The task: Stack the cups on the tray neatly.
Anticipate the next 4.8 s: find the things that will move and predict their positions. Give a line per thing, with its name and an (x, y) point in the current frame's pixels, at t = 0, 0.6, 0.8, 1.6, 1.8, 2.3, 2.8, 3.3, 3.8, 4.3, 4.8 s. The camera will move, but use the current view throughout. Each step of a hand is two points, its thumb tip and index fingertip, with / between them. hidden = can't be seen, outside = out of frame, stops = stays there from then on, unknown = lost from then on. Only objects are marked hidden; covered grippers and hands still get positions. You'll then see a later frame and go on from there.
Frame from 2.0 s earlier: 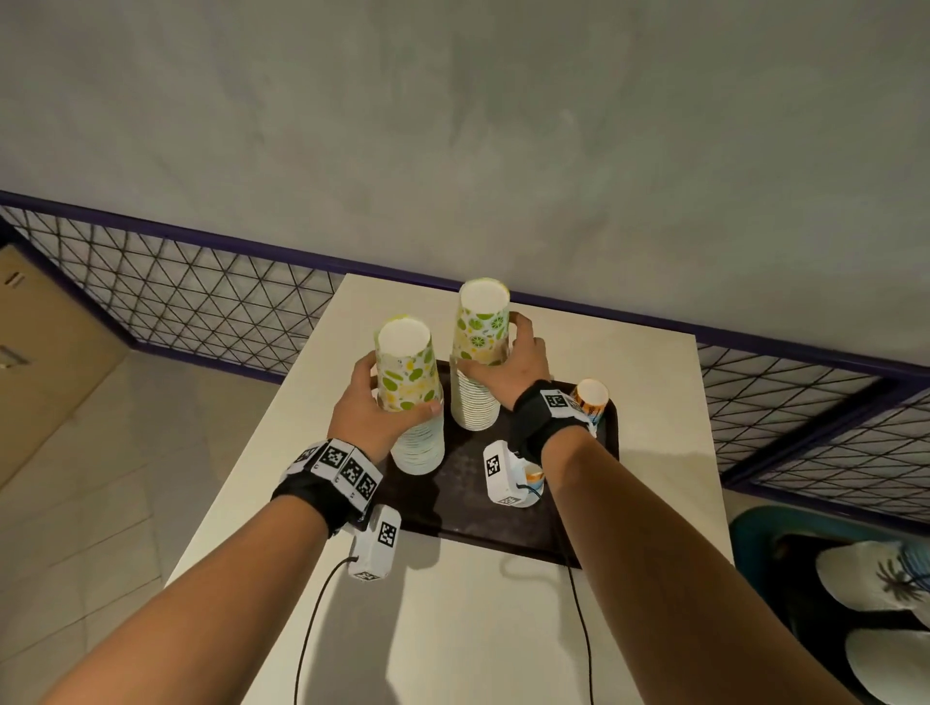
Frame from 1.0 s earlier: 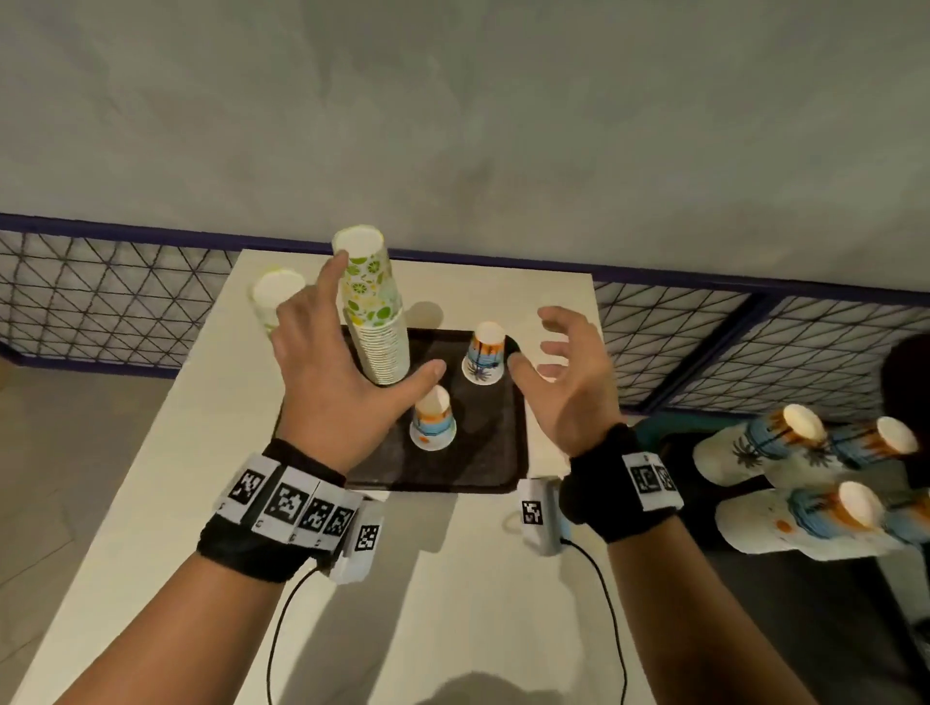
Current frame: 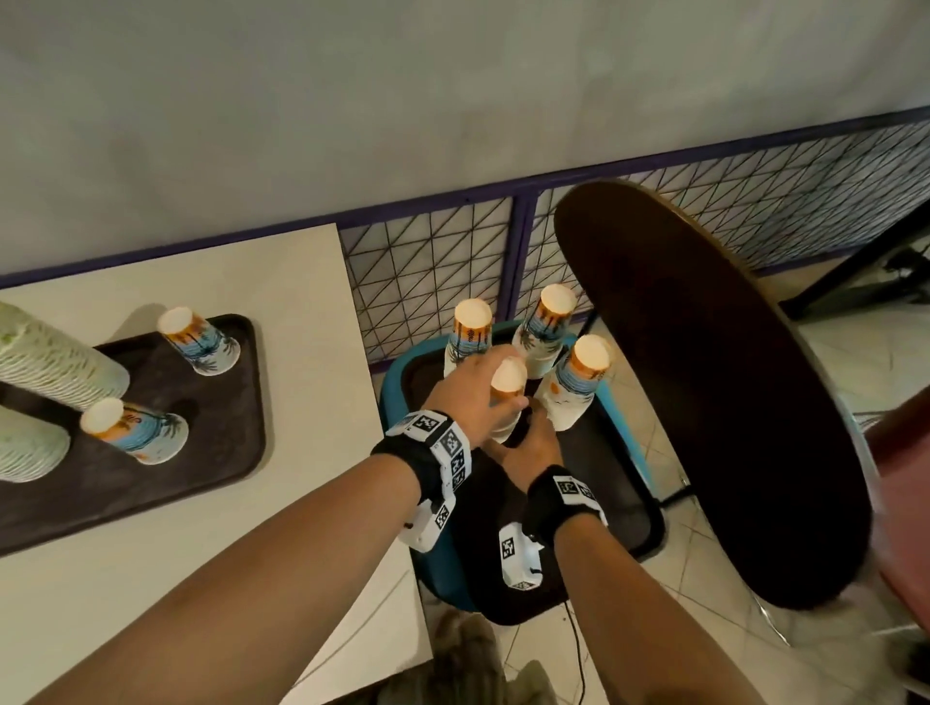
orange and blue palm-print cup stack: (506, 397) (490, 395) (496, 397) (469, 395) (469, 402) (469, 402) (464, 406) (429, 407) (157, 396) (46, 372) (106, 401)
orange and blue palm-print cup stack: (573, 382) (573, 382) (573, 382) (573, 382) (573, 380) (577, 379) (578, 409) (572, 407) (322, 352) (133, 264) (171, 321)
left hand: (525, 401)/(517, 355) (511, 411)/(479, 349) (511, 429)/(475, 358) (499, 434)/(475, 376) (500, 441)/(475, 384) (500, 446)/(474, 389) (496, 448)/(469, 390) (464, 448)/(437, 397) (215, 416)/(171, 386) (96, 387)/(30, 353) (141, 414)/(86, 389)
right hand: (479, 440)/(523, 400) (465, 430)/(500, 382) (471, 434)/(501, 381) (566, 426)/(602, 410) (542, 412)/(600, 380) (542, 397)/(585, 372) (538, 429)/(584, 394) (532, 431)/(576, 390) (279, 411)/(320, 354) (110, 312)/(151, 260) (161, 353)/(192, 304)

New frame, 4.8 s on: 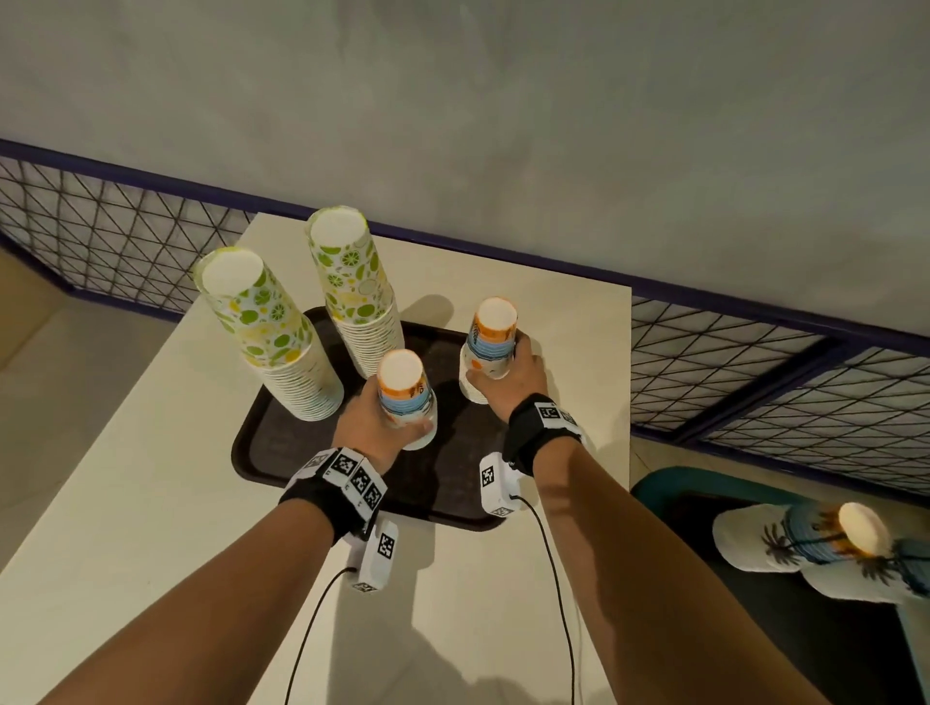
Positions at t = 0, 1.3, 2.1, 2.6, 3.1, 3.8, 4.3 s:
orange and blue palm-print cup stack: (407, 398) (430, 420) stops
orange and blue palm-print cup stack: (799, 535) (813, 541) (800, 566) (773, 560) (771, 561) (630, 517) (408, 345)
orange and blue palm-print cup stack: (881, 573) (881, 573) (881, 573) (881, 573) (893, 555) (867, 559) (597, 275)
left hand: (433, 428)/(392, 375) (864, 591)/(890, 513) (855, 650)/(804, 532) (795, 621)/(778, 545) (791, 619)/(788, 559) (708, 588)/(626, 489) (458, 389)/(400, 332)
right hand: (468, 375)/(507, 335) (739, 573)/(785, 556) (731, 605)/(765, 560) (878, 646)/outside (841, 557)/(898, 549) (806, 569)/(873, 542) (538, 326)/(586, 271)

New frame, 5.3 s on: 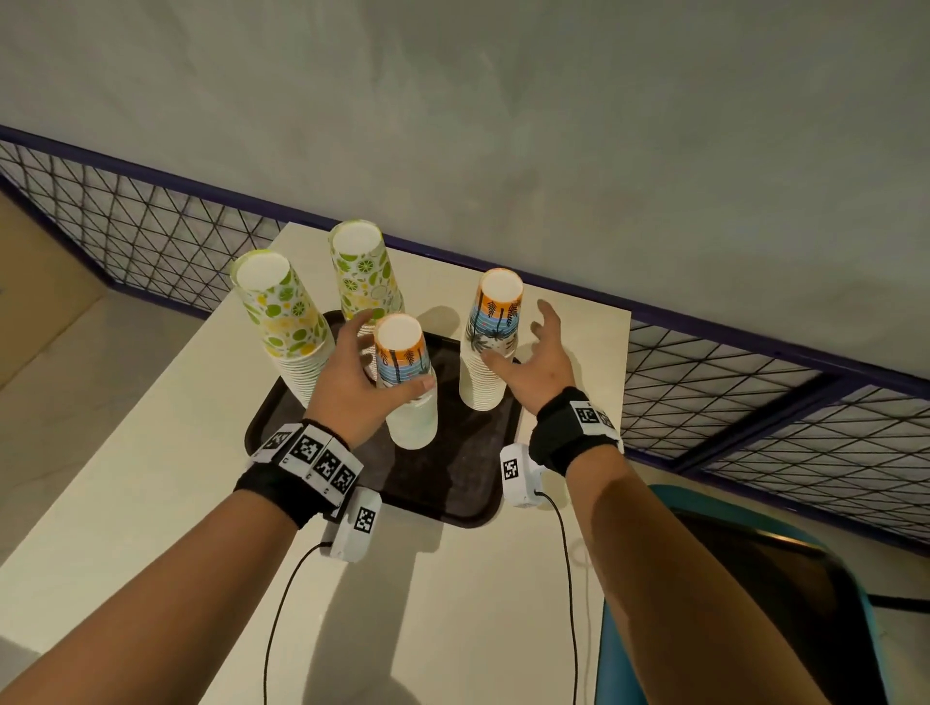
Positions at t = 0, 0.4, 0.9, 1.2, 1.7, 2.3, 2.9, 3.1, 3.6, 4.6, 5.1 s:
green floral-patterned cup stack: (366, 282) (366, 282) (366, 282) (366, 282) (366, 282) (366, 282) (366, 282) (366, 282) (373, 315) (352, 344) (336, 342)
orange and blue palm-print cup stack: (405, 369) (407, 374) (404, 373) (403, 365) (411, 351) (414, 350) (406, 352) (400, 353) (395, 360) (400, 358) (395, 368)
orange and blue palm-print cup stack: (491, 331) (491, 337) (478, 335) (478, 343) (473, 360) (469, 367) (464, 368) (449, 369) stops
left hand: (431, 380)/(372, 313) (434, 381)/(419, 288) (410, 390)/(424, 321) (400, 380)/(427, 317) (410, 365)/(435, 302) (417, 362)/(441, 298) (416, 375)/(430, 259) (388, 354)/(411, 242) (372, 301)/(393, 224) (354, 310)/(388, 258) (316, 325)/(340, 222)
right hand: (486, 354)/(542, 303) (490, 329)/(540, 246) (453, 311)/(475, 246) (475, 314)/(480, 272) (469, 336)/(477, 290) (466, 346)/(471, 298) (453, 344)/(481, 290) (433, 324)/(471, 257) (385, 342)/(400, 286) (416, 346)/(422, 283) (361, 312)/(398, 224)

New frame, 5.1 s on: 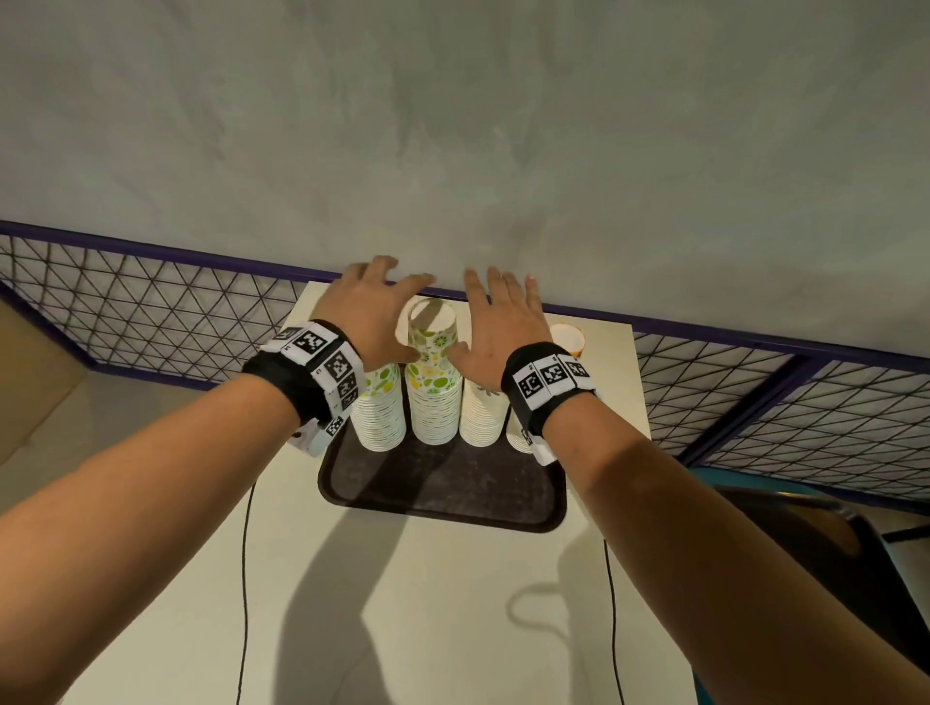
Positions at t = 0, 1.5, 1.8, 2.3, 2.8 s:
orange and blue palm-print cup stack: (554, 371) (554, 371) (554, 371) (540, 383) (541, 390)
left hand: (417, 359)/(426, 271) (433, 367)/(453, 294) (433, 364)/(453, 288) (499, 357)/(526, 314) (490, 349)/(524, 325)
right hand: (453, 343)/(474, 268) (486, 379)/(476, 336) (477, 371)/(476, 327) (543, 335)/(547, 304) (532, 368)/(541, 321)

